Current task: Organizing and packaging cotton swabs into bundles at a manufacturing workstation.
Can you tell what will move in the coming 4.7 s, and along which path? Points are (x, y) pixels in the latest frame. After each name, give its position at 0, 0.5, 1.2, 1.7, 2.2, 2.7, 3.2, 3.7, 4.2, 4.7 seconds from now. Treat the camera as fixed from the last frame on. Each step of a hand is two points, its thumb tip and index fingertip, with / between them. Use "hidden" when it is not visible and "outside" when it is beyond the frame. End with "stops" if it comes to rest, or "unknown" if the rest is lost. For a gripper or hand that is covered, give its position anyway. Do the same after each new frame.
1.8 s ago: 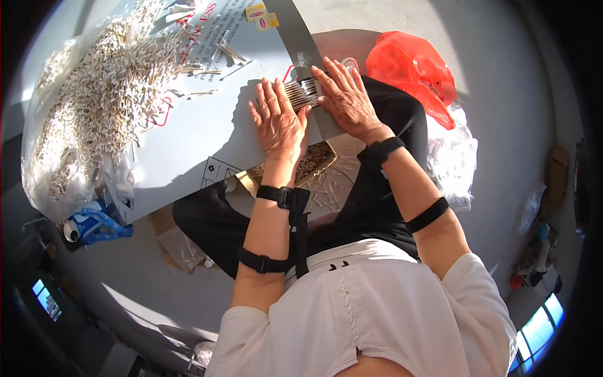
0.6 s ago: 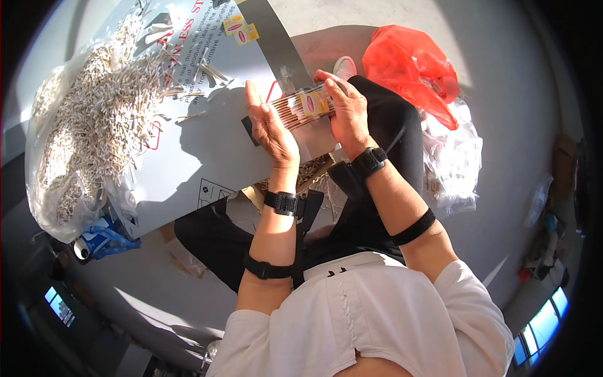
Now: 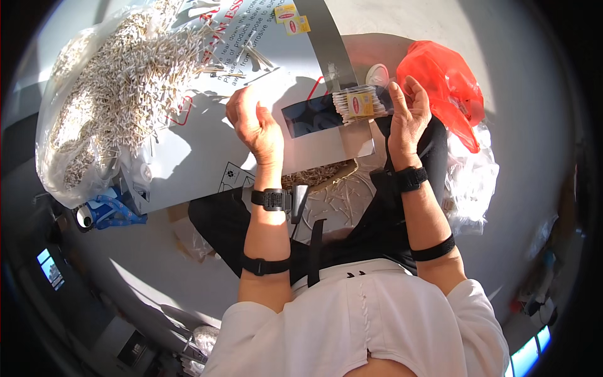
bunch of wooden cotton swabs: hidden hidden (286, 121) (280, 116) (265, 114) (269, 121) (272, 121) (272, 121) (267, 123) (267, 123)
left hand: (262, 103)/(254, 87) (248, 111)/(246, 107) (277, 130)/(273, 125) (279, 130)/(270, 110) (239, 82)/(230, 82) (243, 113)/(240, 101) (263, 141)/(251, 120) (262, 141)/(246, 121) (251, 138)/(241, 122) (233, 115)/(228, 105)
right hand: (387, 84)/(398, 75) (285, 78)/(287, 68) (282, 79)/(287, 75) (259, 84)/(251, 81) (276, 118)/(284, 95) (286, 106)/(282, 101) (293, 109)/(294, 105) (292, 103)/(294, 99) (288, 95)/(288, 92) (296, 129)/(301, 123)

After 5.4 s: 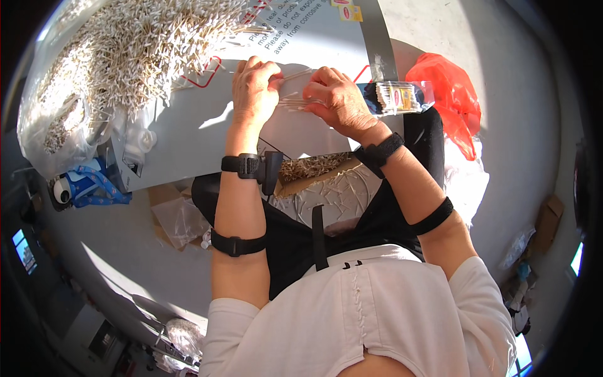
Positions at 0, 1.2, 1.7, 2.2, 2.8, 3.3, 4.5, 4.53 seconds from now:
bunch of wooden cotton swabs: (293, 100) (298, 95) (301, 94) (301, 95) (304, 98) (314, 101) stops
left hand: (279, 81)/(279, 76) (290, 117)/(295, 106) (316, 117)/(291, 81) (322, 114)/(296, 71) (322, 113)/(295, 75) (296, 86)/(276, 65) (288, 59)/(290, 54) (286, 59)/(289, 54)
right hand: (310, 109)/(310, 96) (317, 98)/(317, 93) (319, 90)/(314, 82) (320, 99)/(323, 94) (326, 94)/(322, 89) (326, 83)/(323, 65) (334, 83)/(334, 70) (332, 83)/(333, 70)

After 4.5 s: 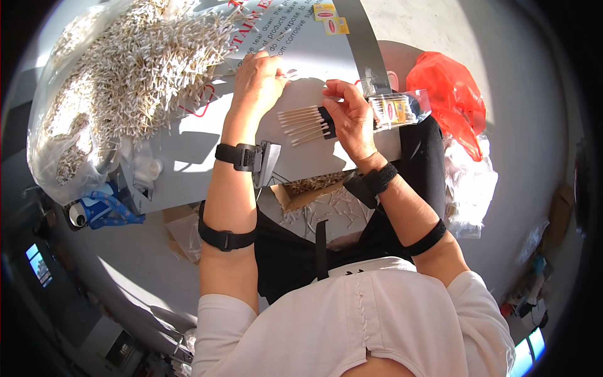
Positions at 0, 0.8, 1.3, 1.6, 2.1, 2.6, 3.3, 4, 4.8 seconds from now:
left hand: (279, 80)/(282, 74) (256, 92)/(257, 85) (269, 92)/(272, 87) (269, 91)/(272, 80) (300, 114)/(283, 84) unknown
right hand: (325, 102)/(325, 87) (312, 83)/(316, 83) (318, 96)/(315, 86) (322, 80)/(314, 65) (314, 98)/(313, 97) (311, 94)/(311, 94) (311, 87)/(303, 70) (319, 90)/(315, 83) (338, 93)/(331, 76)

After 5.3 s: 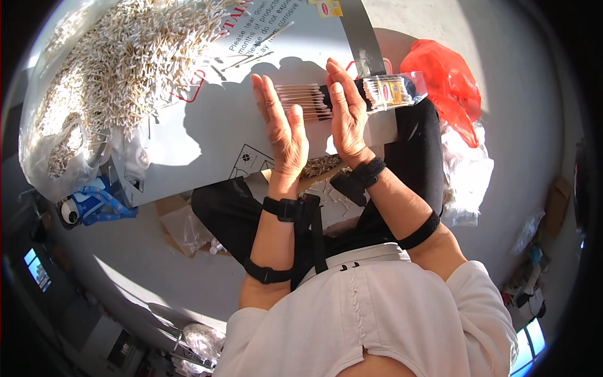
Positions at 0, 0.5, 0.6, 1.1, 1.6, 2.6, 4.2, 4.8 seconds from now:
left hand: (297, 103)/(264, 76) (320, 120)/(292, 80) (322, 125)/(296, 86) (278, 105)/(274, 85) (279, 95)/(279, 85) (284, 95)/(284, 85) (285, 90)/(284, 86) (280, 86)/(281, 77)
right hand: (332, 84)/(327, 64) (327, 83)/(323, 68) (322, 93)/(319, 81) (314, 103)/(314, 98) unknown

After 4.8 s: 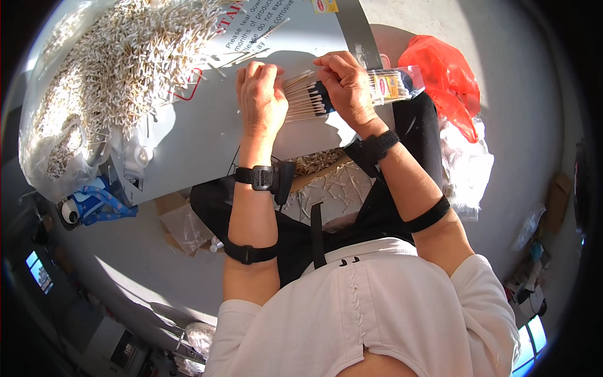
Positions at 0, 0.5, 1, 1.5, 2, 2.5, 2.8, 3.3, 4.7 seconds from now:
left hand: (279, 82)/(279, 72) (308, 105)/(287, 70) (278, 89)/(251, 67) (316, 108)/(292, 71) (274, 89)/(251, 68) (327, 119)/(295, 75) (327, 119)/(295, 75) (325, 120)/(296, 74) (325, 123)/(292, 80)
right hand: (320, 72)/(316, 64) (321, 79)/(315, 72) (318, 74)/(312, 58) (318, 72)/(316, 66) (314, 79)/(312, 58) (322, 104)/(322, 99) (322, 101)/(323, 97) (322, 105)/(325, 101) (327, 109)/(326, 105)

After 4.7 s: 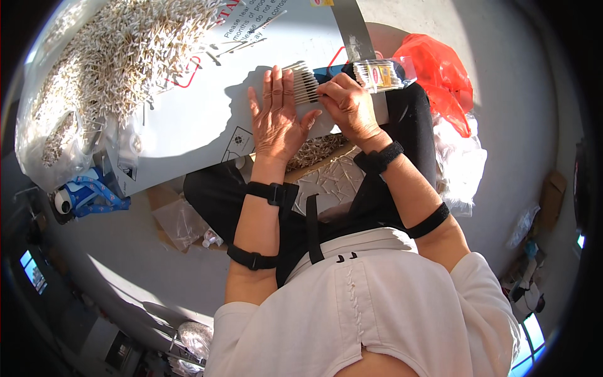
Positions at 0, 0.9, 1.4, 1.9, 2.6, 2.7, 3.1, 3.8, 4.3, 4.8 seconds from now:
bunch of wooden cotton swabs: (297, 86) (298, 87) (298, 86) (298, 87) (298, 88) (297, 91) (298, 92) (301, 85) (301, 84) (344, 79)
right hand: (321, 99)/(321, 94) (320, 87)/(320, 82) (319, 83)/(317, 78) (317, 80)/(315, 75) (312, 73)/(311, 69) (309, 68)/(309, 63) (311, 61)/(308, 47) (318, 96)/(313, 68) (362, 79)/(364, 49) (360, 78)/(361, 49)

